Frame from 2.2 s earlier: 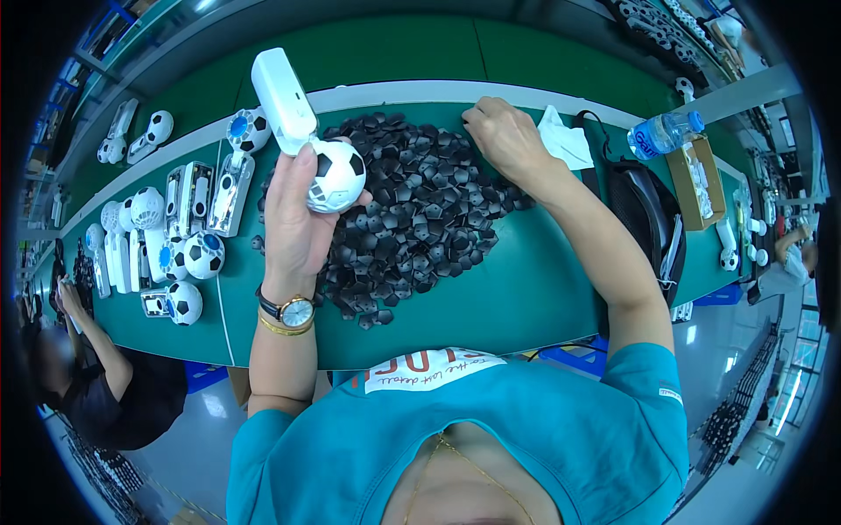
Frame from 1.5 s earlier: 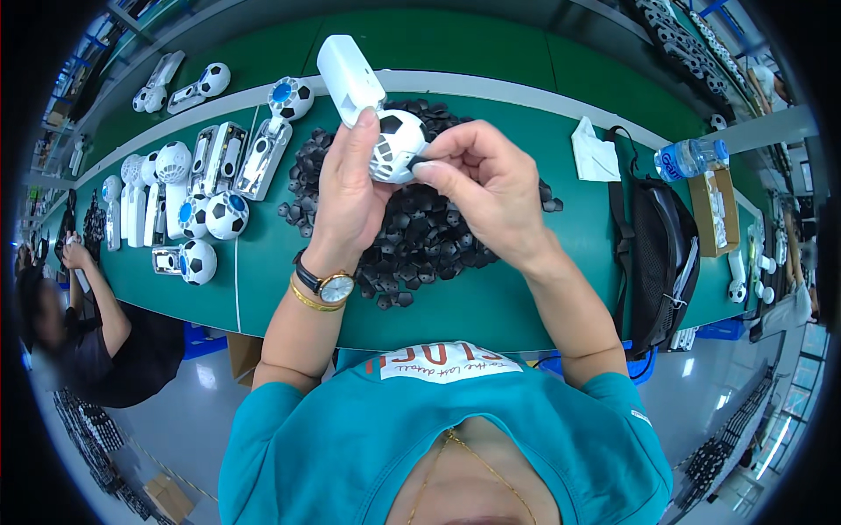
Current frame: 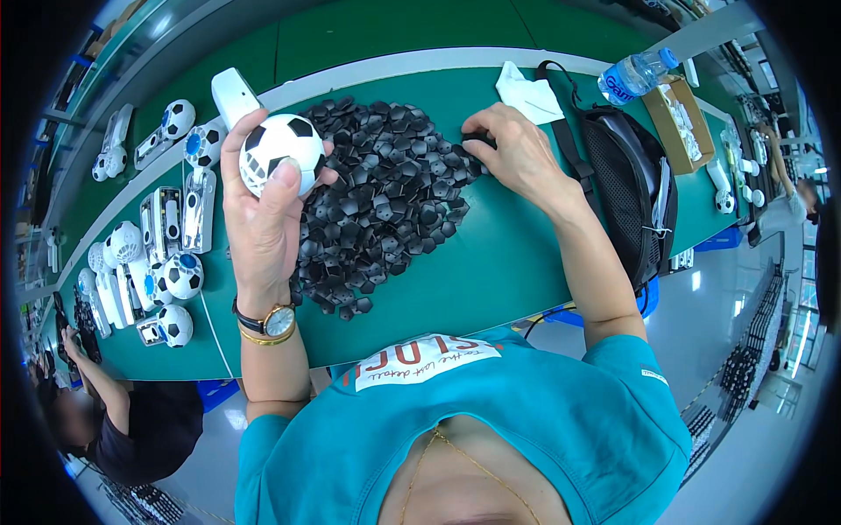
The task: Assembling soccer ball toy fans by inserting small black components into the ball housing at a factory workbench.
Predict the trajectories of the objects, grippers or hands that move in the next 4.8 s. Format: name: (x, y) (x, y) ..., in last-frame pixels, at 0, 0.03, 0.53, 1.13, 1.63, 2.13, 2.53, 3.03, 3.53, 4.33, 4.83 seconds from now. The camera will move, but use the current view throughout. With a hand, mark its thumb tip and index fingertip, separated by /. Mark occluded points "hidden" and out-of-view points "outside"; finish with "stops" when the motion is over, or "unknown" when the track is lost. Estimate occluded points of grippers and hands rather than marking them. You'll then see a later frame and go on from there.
white soccer ball fan: (265, 134) (264, 134) (252, 135) (288, 118) (292, 138) (351, 179) (321, 224) (318, 225) (309, 205) (329, 198) (347, 183)
small black pentagon piece: hidden hidden (426, 134) (326, 143) (309, 174) hidden hidden hidden hidden hidden hidden
small black pentagon piece: hidden hidden hidden hidden hidden hidden hidden hidden (393, 148) (326, 149) (345, 130)
left hand: (286, 159)/(266, 110) (286, 158)/(266, 110) (245, 133)/(257, 93) (256, 114)/(285, 75) (240, 135)/(283, 80) (314, 234)/(278, 129) (356, 218)/(308, 130) (345, 195)/(302, 130) (284, 151)/(282, 116) (284, 146)/(294, 111) (303, 129)/(312, 102)
right hand: (471, 145)/(471, 132) (470, 142)/(470, 130) (435, 143)/(433, 131) (330, 150)/(349, 134) (313, 175)/(298, 78) (351, 187)/(322, 115) (447, 130)/(447, 116) (446, 130)/(448, 124) (399, 151)/(380, 143) (326, 143)/(336, 130) (338, 126)/(351, 97)

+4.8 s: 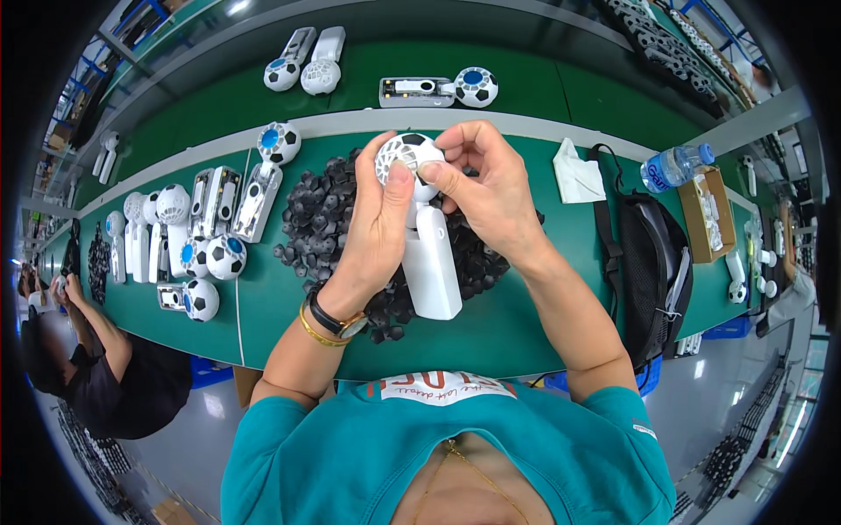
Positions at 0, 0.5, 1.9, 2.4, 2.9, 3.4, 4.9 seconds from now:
white soccer ball fan: (423, 220) (498, 81) (606, 84) stops
white soccer ball fan: (323, 62) (323, 62) (400, 49) (408, 79) (414, 167) (396, 162) (386, 164)
white soccer ball fan with blue center: (290, 60) (290, 60) (220, 153) stops
small black pentagon piece: hidden hidden hidden hidden hidden (522, 204) (439, 219)
left hand: (396, 162)/(400, 137) (448, 52)/(430, 24) (264, 125)/(234, 140) (361, 124)/(374, 118) (402, 190)/(415, 158) (387, 207)/(407, 162) (390, 204)/(395, 153)
right hand: (423, 167)/(437, 144) (496, 127)/(497, 114) (401, 89)/(396, 54) (425, 115)/(436, 70) (449, 229)/(452, 186) (529, 209)/(535, 199) (448, 222)/(453, 203)

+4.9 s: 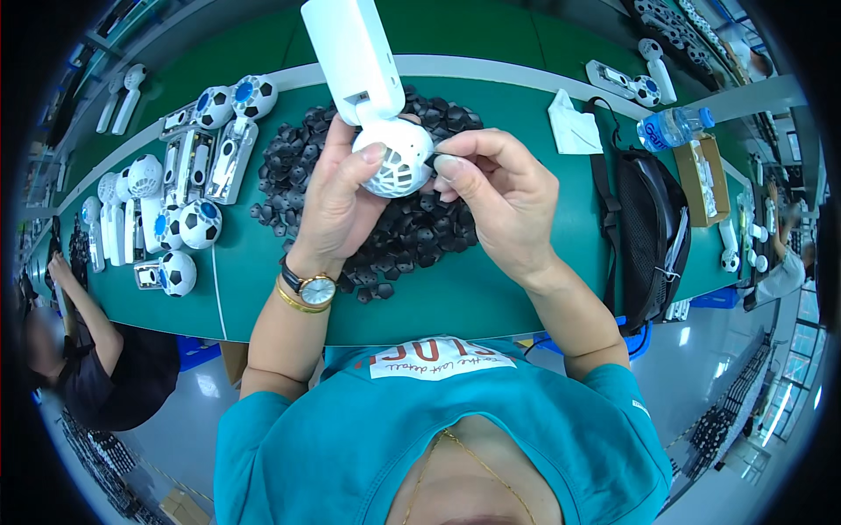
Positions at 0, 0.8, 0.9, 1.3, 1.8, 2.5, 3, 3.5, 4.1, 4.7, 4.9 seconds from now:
white soccer ball fan: (372, 102) (358, 97) (358, 97) (359, 99) (379, 101) (370, 101) (380, 98) (375, 102) (381, 99) (392, 118) (373, 113)
small black pentagon piece: (432, 161) (418, 148) (413, 149) (407, 154) (407, 173) (382, 120) (403, 108) (396, 108) (411, 116) (388, 136) (371, 129)
small black pentagon piece: hidden hidden hidden hidden hidden hidden (431, 150) (434, 142) (426, 155) (396, 183) (385, 173)
right hand: (442, 164)/(447, 144) (426, 141)/(429, 144) (420, 142)/(426, 145) (405, 148)/(419, 143) (436, 159)/(443, 144) (518, 153)/(514, 143) (431, 153)/(442, 140) (431, 141)/(445, 146) (431, 162)/(447, 134) (477, 155)/(474, 129) (536, 162)/(539, 148)

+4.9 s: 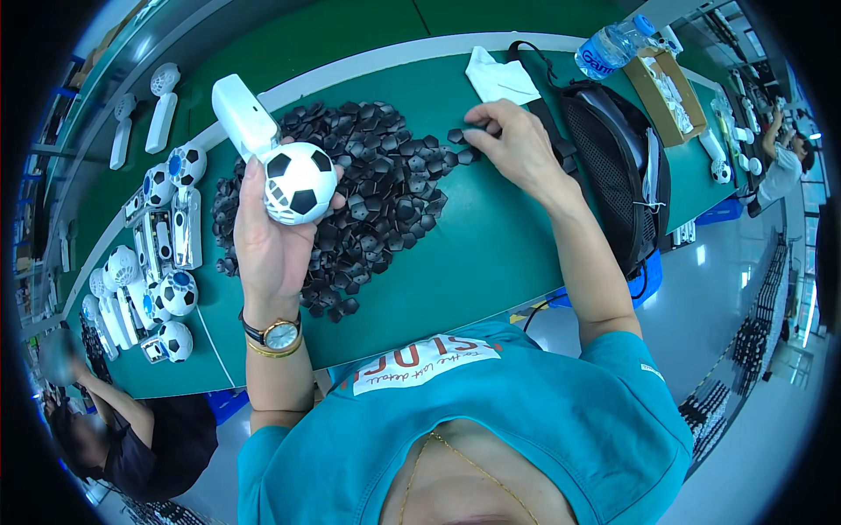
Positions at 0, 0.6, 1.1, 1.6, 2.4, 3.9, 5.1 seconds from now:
white soccer ball fan: (273, 150) (275, 149) (271, 148) (271, 137) (266, 138) (279, 193) (343, 185)
small black pentagon piece: (277, 165) (282, 161) (284, 159) (294, 139) hidden hidden hidden
small black pentagon piece: (304, 201) (306, 197) (309, 195) (323, 174) (326, 118) hidden hidden
small black pentagon piece: hidden (466, 119) (449, 123) (413, 140) (328, 167) hidden hidden
left hand: (246, 165)/(290, 139) (249, 162)/(293, 142) (250, 161)/(295, 141) (255, 144)/(307, 123) (250, 122)/(316, 93) (320, 188)/(266, 111) (360, 150)/(297, 109)
right hand: (467, 131)/(466, 116) (465, 123)/(457, 114) (450, 141)/(441, 110) (414, 145)/(404, 126) (336, 172)/(335, 159) (486, 146)/(482, 134) (353, 131)/(361, 127)

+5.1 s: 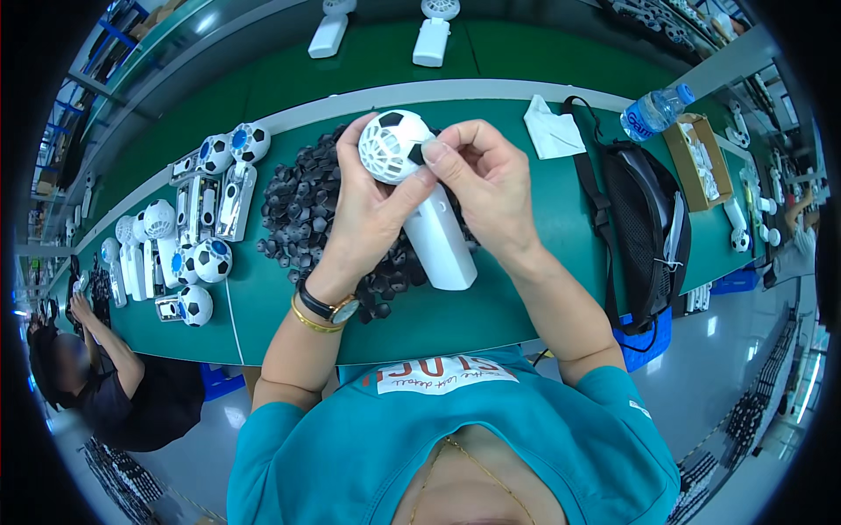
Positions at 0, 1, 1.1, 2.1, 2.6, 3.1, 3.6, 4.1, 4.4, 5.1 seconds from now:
white soccer ball fan: (417, 194) (376, 61) (372, 48) (413, 22) (563, 29) stops
white soccer ball fan: (434, 29) (434, 29) (434, 29) (547, 106) (568, 134) stops
white soccer ball fan: (331, 25) (331, 25) (331, 25) (331, 25) (426, 119) (420, 155) (375, 177) (355, 171) (345, 169) (343, 172)
left hand: (432, 168)/(378, 117) (402, 59)/(360, 14) (390, 43)/(349, 4) (403, 23)/(387, 11) (363, 157)/(375, 110) (325, 159)/(315, 112) (363, 170)/(391, 141) (339, 164)/(368, 144) (343, 165)/(366, 146) (372, 181)/(364, 149)
right hand: (430, 150)/(435, 148) (432, 49)/(436, 33) (445, 46)/(455, 27) (547, 149)/(557, 113) (529, 140)/(543, 94) (450, 180)/(471, 119) (474, 224)/(481, 199) (501, 213)/(504, 200) (510, 202)/(509, 191) (399, 212)/(401, 201)

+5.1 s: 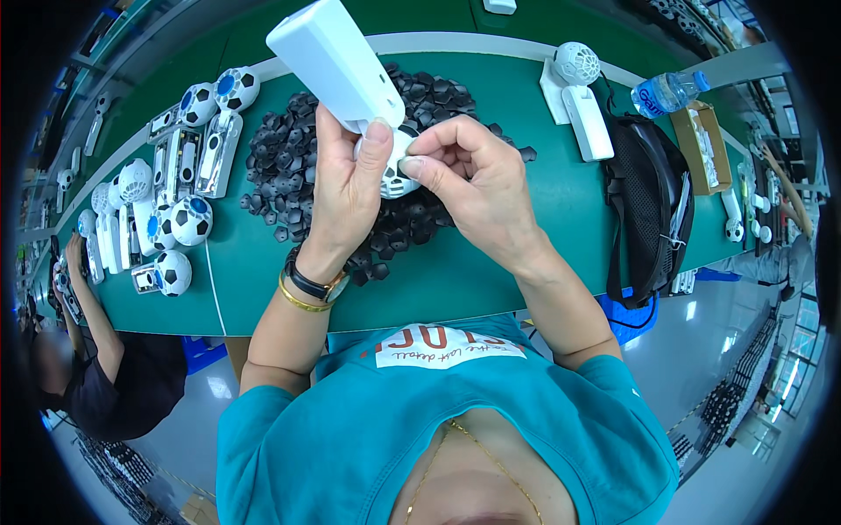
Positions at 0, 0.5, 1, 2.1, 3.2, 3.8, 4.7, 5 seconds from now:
white soccer ball fan: (359, 102) (374, 93) (358, 91) (331, 97) (359, 80) (348, 75) (360, 80) (371, 87)
left hand: (381, 124)/(370, 91) (418, 164)/(376, 92) (387, 136)/(356, 81) (396, 126)/(343, 64) (408, 96)/(427, 65) (375, 68)/(412, 61) (384, 88)/(409, 76) (379, 86)/(408, 73)
right hand: (409, 161)/(411, 148) (493, 141)/(490, 130) (515, 150)/(518, 136) (497, 203)/(493, 189) (493, 198)/(486, 188) (490, 149)/(482, 135) (427, 127)/(442, 114) (427, 135)/(443, 129)

